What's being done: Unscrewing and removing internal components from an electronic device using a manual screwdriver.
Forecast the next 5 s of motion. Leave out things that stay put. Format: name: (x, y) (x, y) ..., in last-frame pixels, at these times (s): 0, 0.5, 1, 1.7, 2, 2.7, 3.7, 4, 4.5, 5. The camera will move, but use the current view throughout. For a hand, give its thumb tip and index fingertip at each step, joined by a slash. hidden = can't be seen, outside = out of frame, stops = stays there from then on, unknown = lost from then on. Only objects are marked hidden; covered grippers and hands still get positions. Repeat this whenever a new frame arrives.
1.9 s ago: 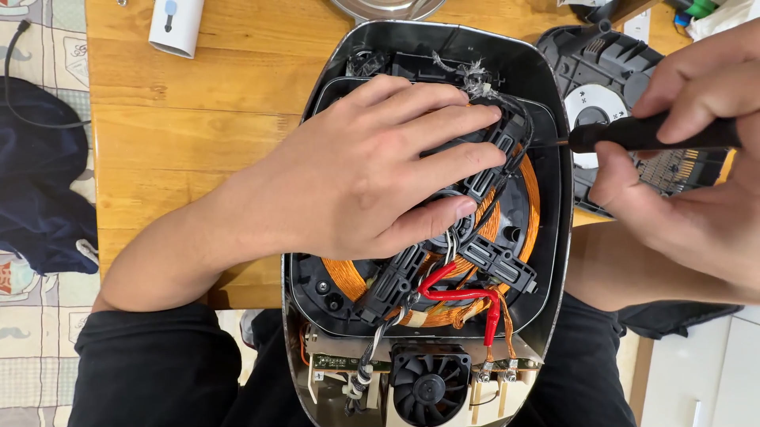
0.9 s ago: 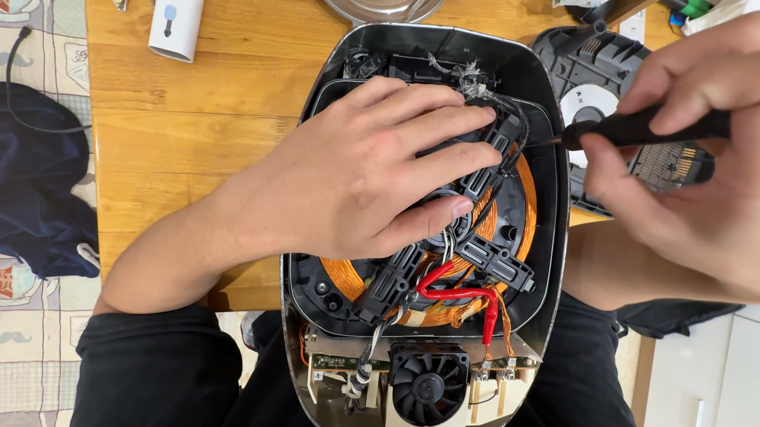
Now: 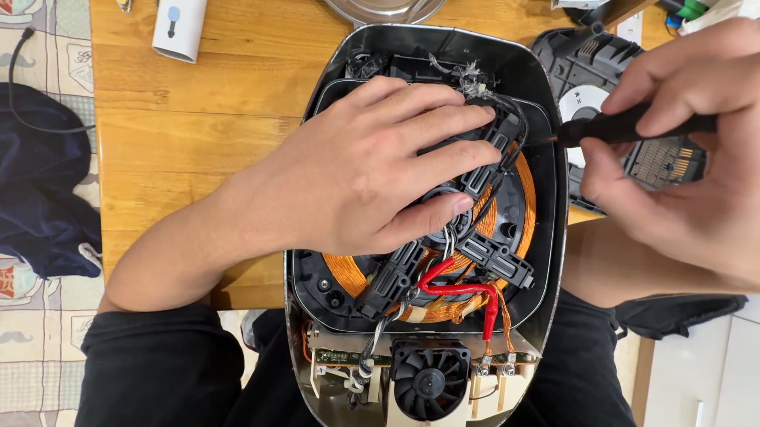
black-handled screwdriver: (622, 126) (624, 123) (622, 118) (627, 124) (621, 126) (621, 120) (629, 123) (635, 122) (643, 131) (637, 131)
left hand: (466, 203)/(488, 154) (468, 204)/(488, 156) (469, 205)/(489, 157) (499, 226)/(531, 168) (500, 225)/(527, 168) (503, 226)/(532, 166) (500, 228)/(525, 168) (361, 99)/(370, 94) (310, 102)/(327, 98) (310, 105)/(329, 103)
right hand: (590, 142)/(658, 111) (589, 133)/(660, 109) (572, 108)/(656, 102) (572, 129)/(663, 118) (587, 134)/(649, 116) (582, 130)/(652, 112) (588, 115)/(658, 124) (599, 128)/(673, 112) (612, 136)/(684, 148) (609, 135)/(676, 174)

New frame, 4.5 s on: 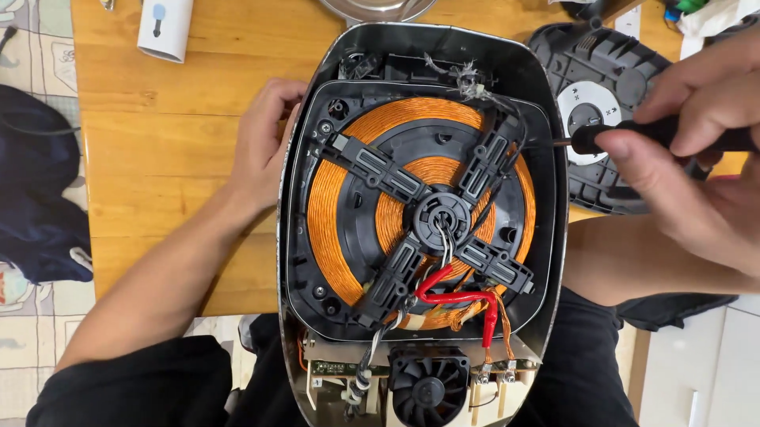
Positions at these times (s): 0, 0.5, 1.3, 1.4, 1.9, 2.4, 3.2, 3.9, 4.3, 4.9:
black-handled screwdriver: (644, 134) (638, 133) (632, 124) (633, 118) (631, 122) (634, 124) (639, 122) (638, 129) (641, 121) (644, 125)
right hand: (612, 139)/(686, 152) (610, 138)/(677, 177) (603, 133)/(665, 133) (609, 118)/(669, 147) (609, 129)/(667, 121) (619, 133)/(674, 123) (610, 134)/(671, 118) (603, 147)/(668, 133) (617, 138)/(675, 123) (608, 137)/(674, 126)

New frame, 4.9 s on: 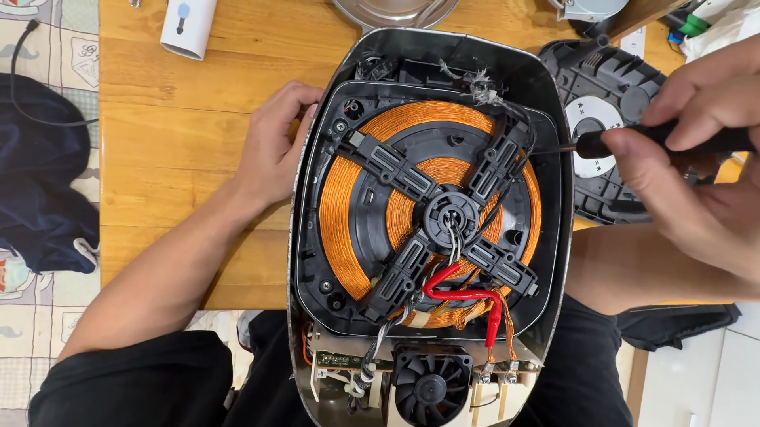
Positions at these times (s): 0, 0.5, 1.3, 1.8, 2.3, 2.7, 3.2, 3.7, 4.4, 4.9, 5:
right hand: (612, 147)/(676, 138) (622, 135)/(672, 141) (626, 142)/(681, 150) (640, 141)/(680, 146) (642, 146)/(687, 153) (642, 148)/(686, 174) (645, 143)/(685, 154) (641, 148)/(682, 160) (629, 145)/(665, 158) (631, 146)/(673, 148) (638, 154)/(679, 144)

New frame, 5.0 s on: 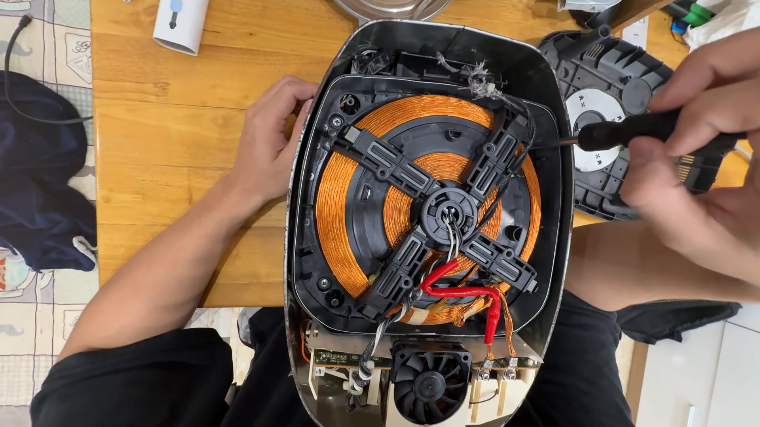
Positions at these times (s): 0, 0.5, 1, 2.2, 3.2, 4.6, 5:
right hand: (639, 148)/(681, 137) (633, 140)/(675, 122) (626, 123)/(676, 140) (632, 145)/(682, 119) (623, 138)/(675, 126) (624, 137)/(692, 160) (616, 144)/(687, 143)

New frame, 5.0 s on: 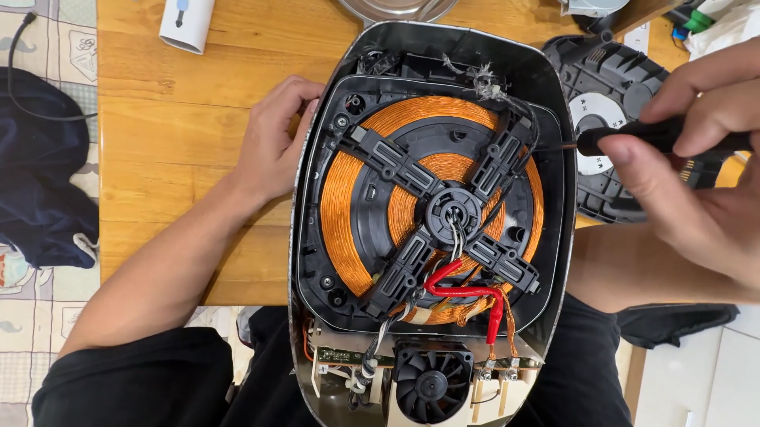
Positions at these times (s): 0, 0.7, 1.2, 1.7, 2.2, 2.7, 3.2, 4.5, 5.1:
black-handled screwdriver: (647, 135) (644, 123) (646, 125) (645, 118) (648, 119) (647, 115) (648, 120) stops
right hand: (619, 147)/(689, 146) (634, 149)/(683, 140) (639, 140)/(689, 125) (624, 130)/(678, 116) (619, 122)/(670, 120) (623, 112)/(668, 112) (643, 116)/(683, 114) (615, 129)/(671, 115) (633, 138)/(681, 114)

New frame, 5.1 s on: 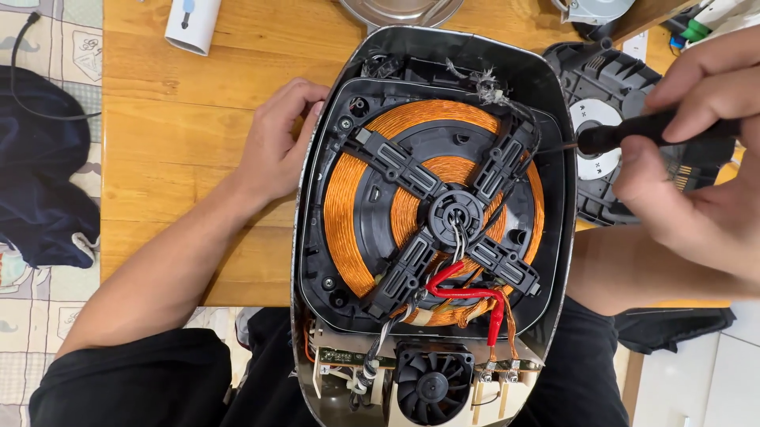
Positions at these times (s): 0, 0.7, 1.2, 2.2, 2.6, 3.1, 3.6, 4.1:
right hand: (633, 144)/(681, 122) (610, 145)/(673, 123) (613, 144)/(682, 133) (616, 140)/(676, 135) (637, 138)/(689, 128) (638, 144)/(690, 143) (630, 141)/(690, 144) (625, 147)/(684, 136)

